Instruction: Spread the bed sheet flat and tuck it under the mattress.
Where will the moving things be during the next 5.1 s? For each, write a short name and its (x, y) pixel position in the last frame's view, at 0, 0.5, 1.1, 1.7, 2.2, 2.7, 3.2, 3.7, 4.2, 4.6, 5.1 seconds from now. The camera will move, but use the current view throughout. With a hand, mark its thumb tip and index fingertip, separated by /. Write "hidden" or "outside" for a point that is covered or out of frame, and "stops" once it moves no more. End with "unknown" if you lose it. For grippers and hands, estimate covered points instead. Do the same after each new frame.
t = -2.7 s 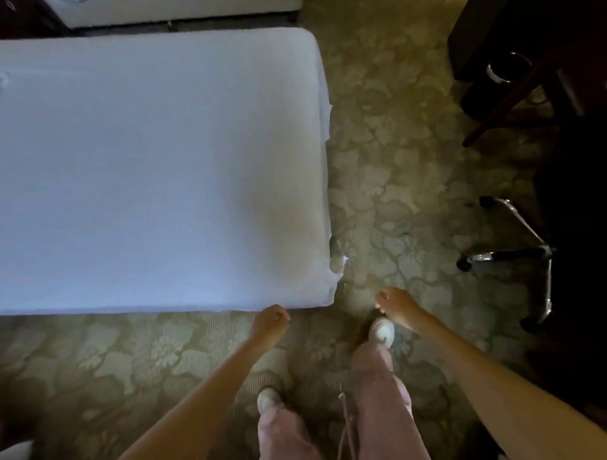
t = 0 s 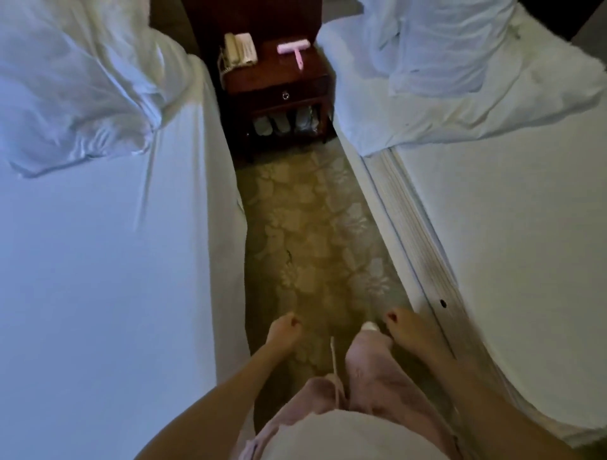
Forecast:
white bed sheet: (109, 299) (109, 299) (109, 299) (109, 299) (109, 299) (198, 173) (204, 167) (191, 180) (190, 180) (184, 180) (188, 175)
left hand: (297, 324)/(301, 326) (245, 210)/(251, 213) (220, 113)/(224, 116) (230, 125)/(233, 128) (215, 160)/(223, 166) (206, 166)/(211, 166) (209, 165)/(216, 164) (217, 184)/(225, 186) (226, 195)/(229, 193) stops
right hand: (382, 311)/(381, 322) (307, 171)/(308, 180) (269, 100)/(269, 105) (258, 93)/(258, 91) (215, 136)/(219, 143) (205, 134)/(212, 143) (206, 133)/(214, 140) (212, 154)/(215, 159) (225, 161)/(225, 160) (217, 155)/(219, 155) (222, 151)/(223, 154)

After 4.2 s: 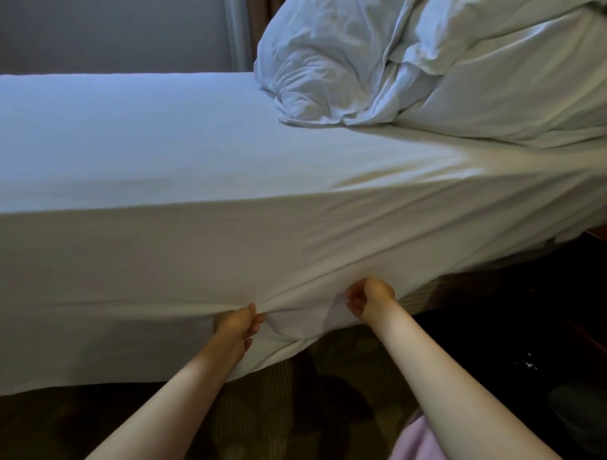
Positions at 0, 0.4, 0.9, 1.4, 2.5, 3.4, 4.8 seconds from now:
white bed sheet: (247, 204) (265, 206) (274, 208) (282, 202) (305, 201) (305, 201) (241, 202)
left hand: (252, 304)/(260, 312) (256, 300)/(261, 304) (258, 300)/(263, 305) (257, 294)/(271, 297) (288, 264)/(302, 262) (301, 265)/(303, 257) (288, 314)/(294, 314)
right hand: (362, 289)/(357, 285) (389, 275)/(401, 287) (400, 283)/(400, 290) (395, 281)/(396, 281) (385, 273)/(382, 262) (372, 271)/(368, 256) (347, 282)/(340, 281)

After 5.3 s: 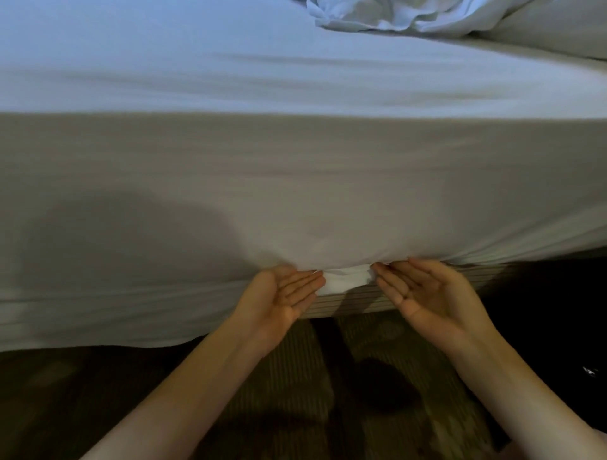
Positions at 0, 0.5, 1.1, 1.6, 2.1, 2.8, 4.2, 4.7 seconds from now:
white bed sheet: (285, 147) (297, 149) (259, 130) (126, 131) (2, 141) (12, 139) (13, 142) (56, 145)
left hand: (299, 277)/(316, 274) (319, 230)/(328, 223) (259, 277)/(267, 277) outside (5, 295)/outside (8, 305)/outside outside/(38, 221) outside/(34, 221)
right hand: (414, 268)/(386, 256) (381, 236)/(361, 216) (356, 291)/(349, 271) (229, 300)/(217, 284) (131, 303)/(173, 282) (166, 313)/(150, 307) (107, 269)/(157, 229) (210, 283)/(202, 279)

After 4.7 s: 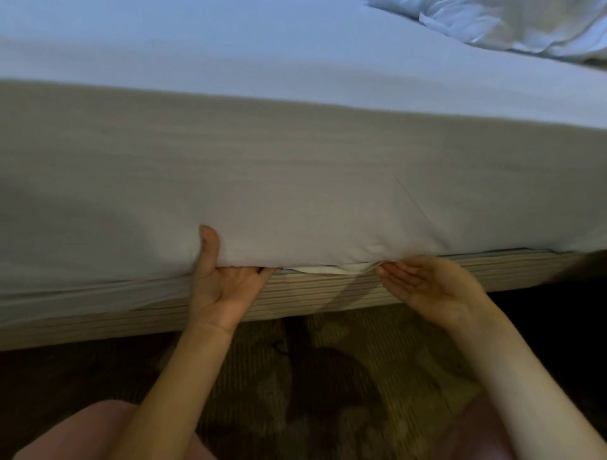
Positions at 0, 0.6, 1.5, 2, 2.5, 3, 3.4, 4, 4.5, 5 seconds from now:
white bed sheet: (294, 138) (308, 131) (124, 109) outside outside outside outside outside outside outside
left hand: (215, 224)/(243, 206) (219, 222)/(247, 206) outside outside outside outside outside outside outside outside
right hand: (397, 263)/(390, 260) (403, 208)/(369, 206) (172, 297)/(158, 304) (89, 288)/(115, 294) (0, 339)/outside (62, 304)/(38, 305) (84, 291)/(59, 293) outside/(74, 247) outside/(58, 240) outside/(43, 219)

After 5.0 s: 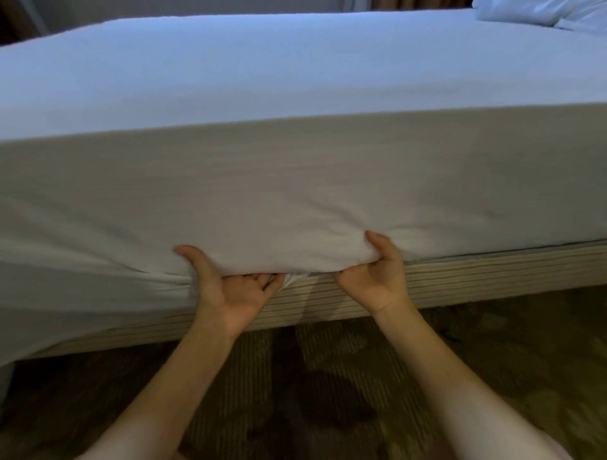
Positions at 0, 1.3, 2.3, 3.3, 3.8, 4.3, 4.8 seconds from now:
white bed sheet: (313, 138) (101, 150) (80, 161) (74, 154) (85, 150) (76, 146) (41, 148)
left hand: (182, 236)/(252, 235) (27, 293)/(16, 301) (18, 296)/(27, 298) outside/(76, 270) outside/(63, 220) outside/(42, 292) outside
right hand: (359, 230)/(342, 216) (195, 282)/(176, 287) (184, 292)/(165, 289) (122, 249)/(164, 237) (125, 239)/(167, 227) (18, 298)/(30, 327) outside

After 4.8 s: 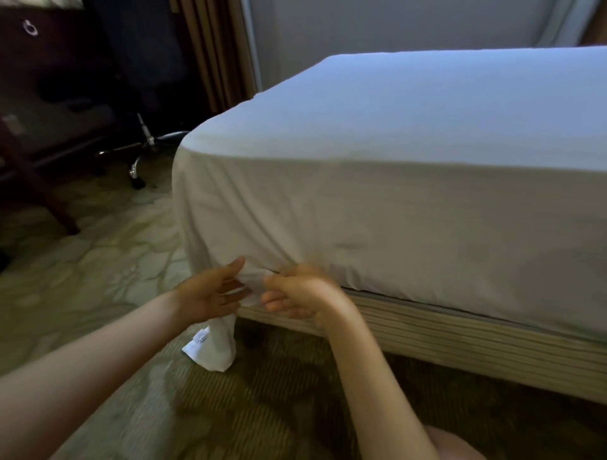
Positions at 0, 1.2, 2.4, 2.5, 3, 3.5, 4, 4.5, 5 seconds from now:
white bed sheet: (398, 166) (391, 160) (339, 164) (336, 161) (343, 161) (355, 164) (325, 125) (337, 125) (346, 129)
left hand: (247, 262)/(247, 277) (239, 266)/(227, 260) (216, 224)/(233, 225) (209, 208)/(224, 207) (211, 210)/(224, 202) (204, 234)/(207, 232) (140, 111)/(142, 105) (180, 168)/(179, 181) (169, 190)/(171, 210)
right hand: (262, 276)/(262, 290) (262, 291)/(277, 295) (247, 239)/(259, 229) (248, 231)/(258, 219) (243, 228)/(258, 215) (245, 246)/(241, 253) (181, 77)/(185, 92) (267, 102)/(260, 104) (262, 102)/(259, 104)

